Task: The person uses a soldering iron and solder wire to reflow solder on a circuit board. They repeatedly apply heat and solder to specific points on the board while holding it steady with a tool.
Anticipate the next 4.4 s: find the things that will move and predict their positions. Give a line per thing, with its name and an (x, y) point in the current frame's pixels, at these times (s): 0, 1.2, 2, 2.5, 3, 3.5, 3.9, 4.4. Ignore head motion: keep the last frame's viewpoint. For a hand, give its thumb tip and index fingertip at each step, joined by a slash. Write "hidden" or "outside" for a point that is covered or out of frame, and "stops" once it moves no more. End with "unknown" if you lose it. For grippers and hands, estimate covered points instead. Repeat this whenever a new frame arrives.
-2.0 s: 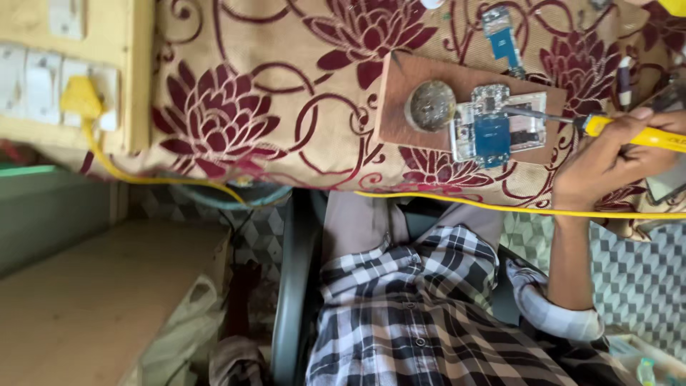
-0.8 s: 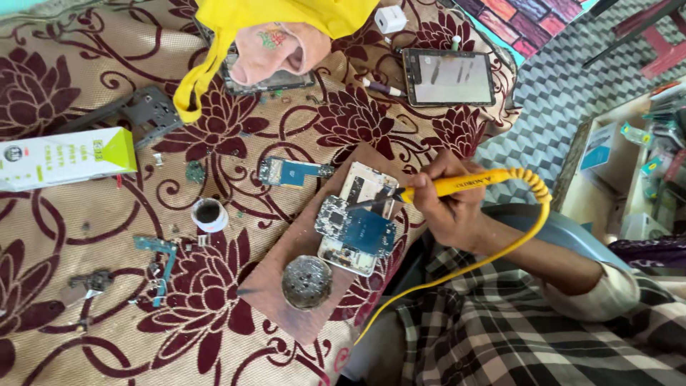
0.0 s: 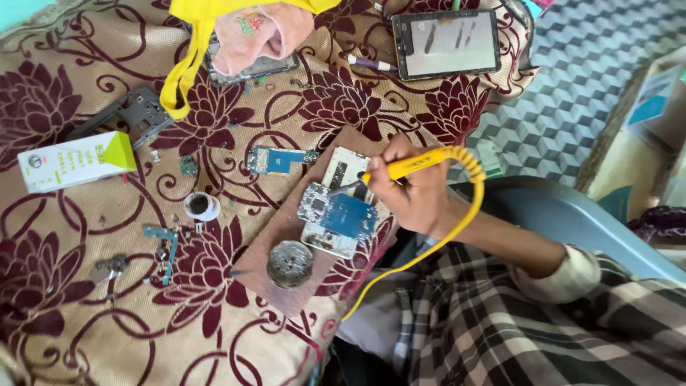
yellow soldering iron: (392, 172) (393, 144) (393, 146) (395, 151) (395, 147) (399, 143) (422, 120) (428, 114)
large blue circuit board: (339, 212) (339, 212) (339, 212) (339, 212) (339, 212) (339, 212) (311, 221) (327, 197)
orange and black screwdriver: hidden (252, 385) (325, 289) (288, 308) (299, 375) (338, 349) (305, 252) (305, 212)
left hand: (251, 361)/(237, 356) (296, 323)/(236, 363) (327, 275)/(321, 273) (288, 301)/(291, 277) (313, 379)/(297, 379) (345, 343)/(318, 295) (348, 218)/(311, 259) (360, 214)/(332, 239)
right hand: (369, 161)/(385, 173) (402, 151)/(390, 131) (391, 145)/(389, 135) (402, 152)/(385, 145) (402, 151)/(389, 138) (405, 137)/(387, 134) (439, 112)/(411, 110) (445, 107)/(416, 106)

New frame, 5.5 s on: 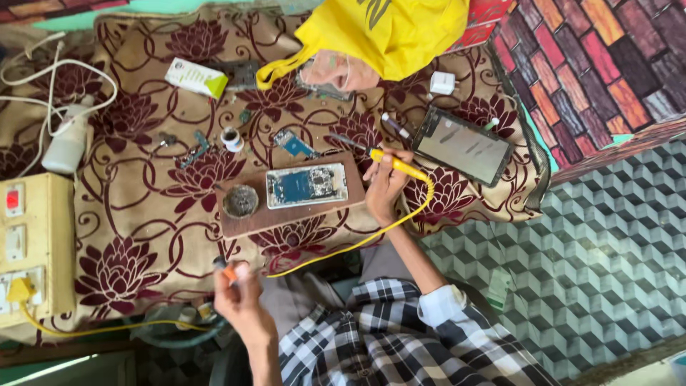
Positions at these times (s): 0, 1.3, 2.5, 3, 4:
yellow soldering iron: (387, 160) (372, 158) (390, 168) (389, 161) (391, 171)
orange and black screwdriver: (228, 273) hidden hidden hidden (284, 197)
left hand: (244, 268)/(245, 269) (316, 329)/(308, 327) (347, 323)/(354, 328) (338, 296)/(333, 301) (288, 192)/(294, 183)
right hand: (388, 157)/(384, 155) (368, 160)/(371, 153) (400, 157)/(389, 163) (401, 151)/(387, 158) (400, 159)/(392, 166)

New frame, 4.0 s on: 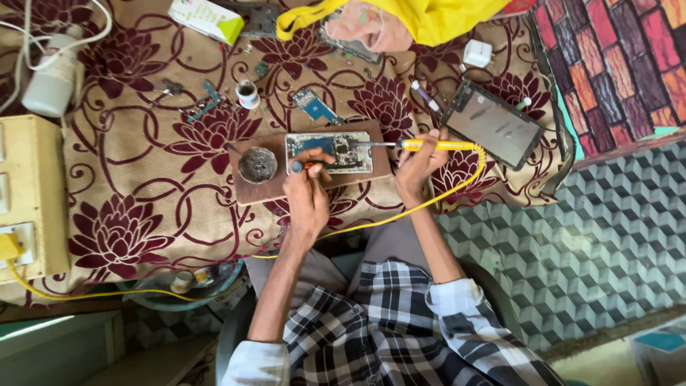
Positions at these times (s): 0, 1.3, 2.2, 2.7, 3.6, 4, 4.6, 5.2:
yellow soldering iron: (420, 145) (440, 136) (437, 144) (438, 143) (432, 143) (436, 144) (431, 146) (428, 150)
orange and black screwdriver: (307, 166) (351, 186) (344, 197) (341, 198) (350, 221) (320, 225) (313, 172) (322, 168)
left hand: (312, 161)/(319, 152) (350, 182)/(346, 174) (347, 186)/(343, 186) (343, 185)/(343, 181) (361, 218)/(366, 220) (332, 229)/(327, 213) (317, 167)/(319, 165) (320, 168)/(327, 160)
right hand: (433, 133)/(422, 140) (449, 126)/(440, 132) (451, 133)/(440, 138) (454, 130)/(438, 135) (448, 133)/(432, 138) (452, 130)/(434, 135) (446, 132)/(428, 143) (437, 135)/(427, 146)

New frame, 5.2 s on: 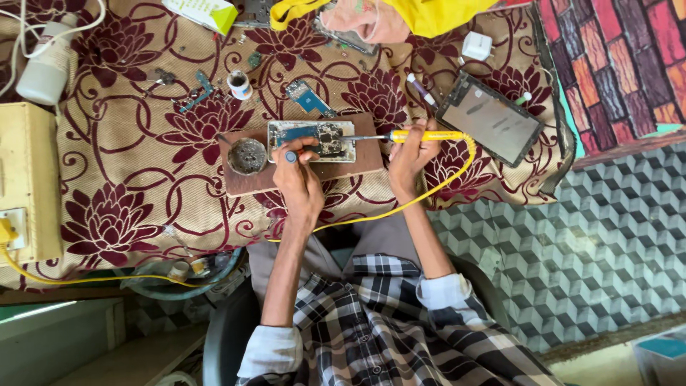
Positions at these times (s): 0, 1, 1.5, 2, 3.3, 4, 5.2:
large blue circuit board: (311, 140) (315, 151) stops
orange and black screwdriver: (298, 152) (299, 161) (288, 139) (293, 141) (294, 142) (304, 147) hidden
left hand: (297, 153)/(302, 144) (299, 158)/(309, 149) (295, 140)/(304, 134) (298, 145)/(304, 129) (306, 149)/(309, 134) (311, 144)/(317, 135) (267, 100)/(288, 75)

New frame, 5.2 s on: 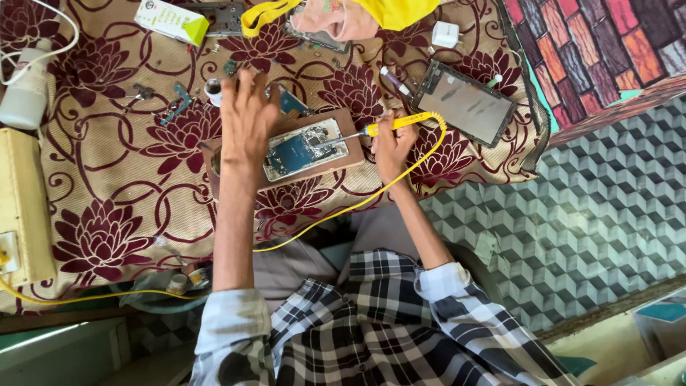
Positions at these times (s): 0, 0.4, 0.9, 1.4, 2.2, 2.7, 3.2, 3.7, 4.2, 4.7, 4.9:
narrow blue circuit board: (287, 101) (294, 99) (235, 161) (167, 230) (180, 286) (177, 266) (147, 275) (165, 283) (146, 267) (165, 278) (173, 275)
left hand: (249, 108)/(267, 83) (258, 105)/(260, 106) (123, 235)/(136, 222) (138, 238)/(152, 237) (180, 295)/(183, 293) (165, 264)/(166, 266) (171, 258)/(174, 259) (167, 281)/(170, 282) (149, 270)/(156, 277) (175, 273)/(181, 272) (156, 286)/(156, 286)

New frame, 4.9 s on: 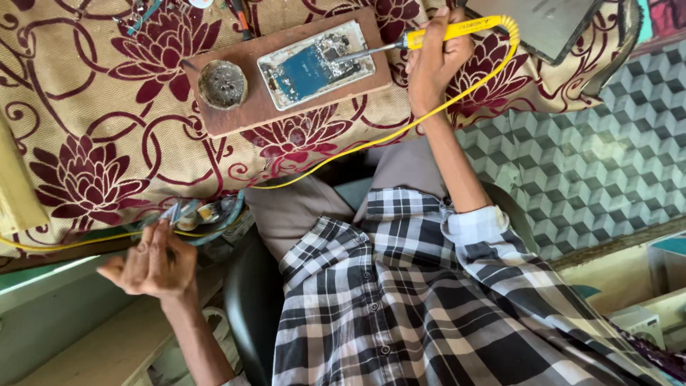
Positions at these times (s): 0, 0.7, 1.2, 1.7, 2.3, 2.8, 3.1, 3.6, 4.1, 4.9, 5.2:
yellow soldering iron: (428, 36) (424, 37) (431, 35) (431, 40) (431, 34) (431, 39) (433, 36) (442, 36) (439, 40) (427, 39) outside
large blue circuit board: (313, 68) (313, 68) (313, 68) (313, 68) (313, 68) (313, 68) (313, 68) (313, 68) (308, 58) (304, 49) (304, 49)
narrow blue circuit board: (171, 214) (181, 151) (118, 148) (150, 40) (130, 40) stops
orange and black screwdriver: (240, 15) (240, 15) (240, 15) (240, 15) (240, 15) (249, 12) (242, 67) (279, 89) (274, 69) stops
white phone frame: (316, 66) (316, 66) (316, 66) (316, 66) (316, 66) (316, 66) (316, 66) (316, 66) (309, 59) (305, 51) (305, 51)
left hand: (155, 227)/(155, 227) (174, 164)/(169, 167) (124, 177)/(124, 172) (136, 54)/(115, 40) outside (252, 22)/(236, 32) (237, 57)/(239, 59) (277, 95)/(282, 79) (270, 64)/(283, 61) (278, 66)/(288, 62) (278, 67)/(288, 62)
right hand: (444, 11)/(431, 33) (437, 14)/(425, 37) (442, 13)/(431, 29) (443, 13)/(431, 34) (442, 13)/(430, 33) (446, 12)/(434, 34) (448, 10)/(435, 33) (455, 15)/(444, 32) (454, 20)/(437, 34) (440, 18)/(433, 40) outside/(422, 3)

